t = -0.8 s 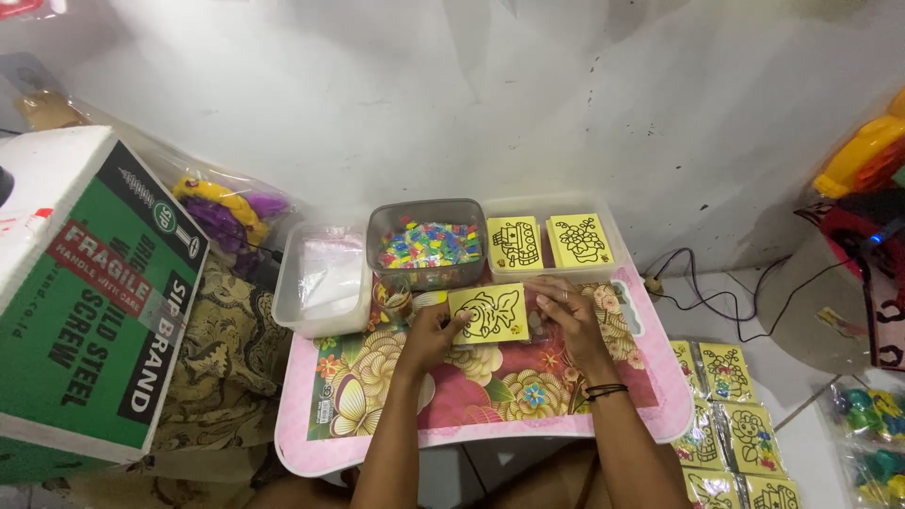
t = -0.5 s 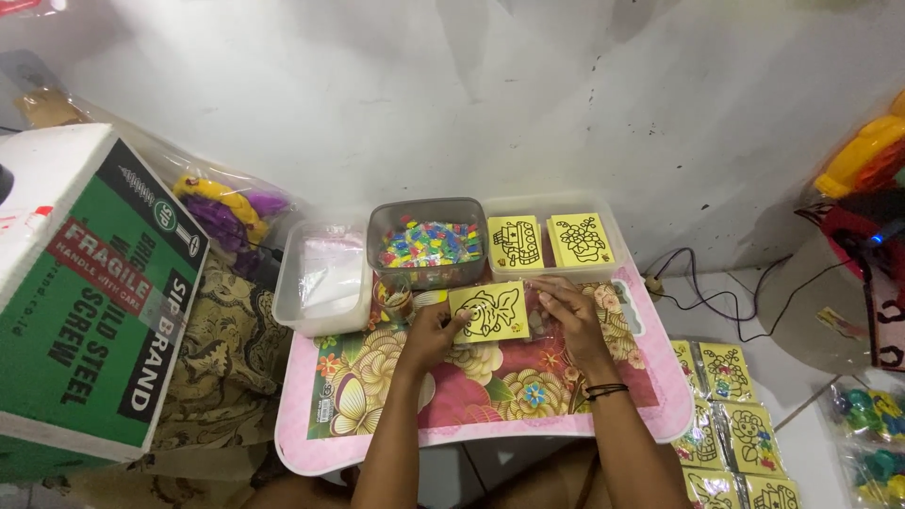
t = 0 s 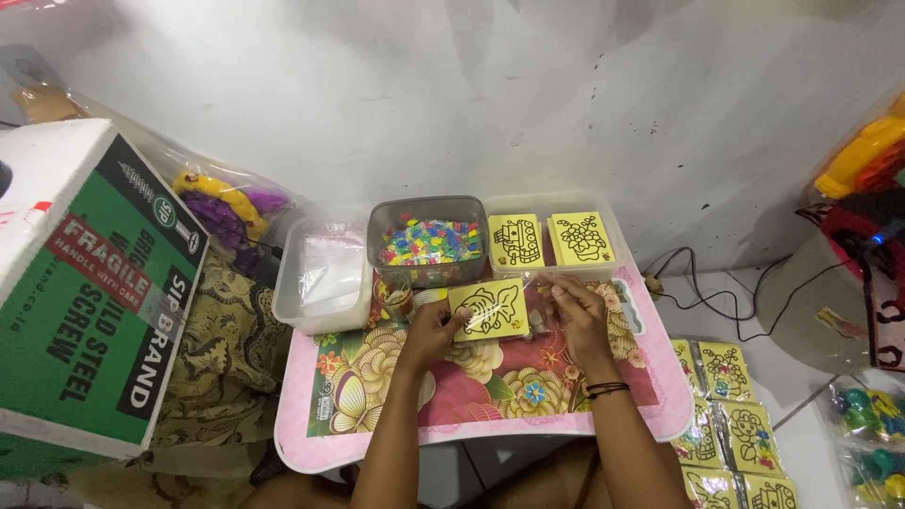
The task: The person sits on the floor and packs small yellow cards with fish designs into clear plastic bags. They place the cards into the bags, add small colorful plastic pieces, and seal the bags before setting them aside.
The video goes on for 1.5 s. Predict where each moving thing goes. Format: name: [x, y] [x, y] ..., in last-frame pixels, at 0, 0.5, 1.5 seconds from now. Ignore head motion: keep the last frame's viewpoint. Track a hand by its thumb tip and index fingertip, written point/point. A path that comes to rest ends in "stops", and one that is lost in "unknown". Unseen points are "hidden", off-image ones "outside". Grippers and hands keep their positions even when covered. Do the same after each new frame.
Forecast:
right hand: [554, 288]/[542, 272] [565, 284]/[554, 277] [565, 281]/[561, 288]

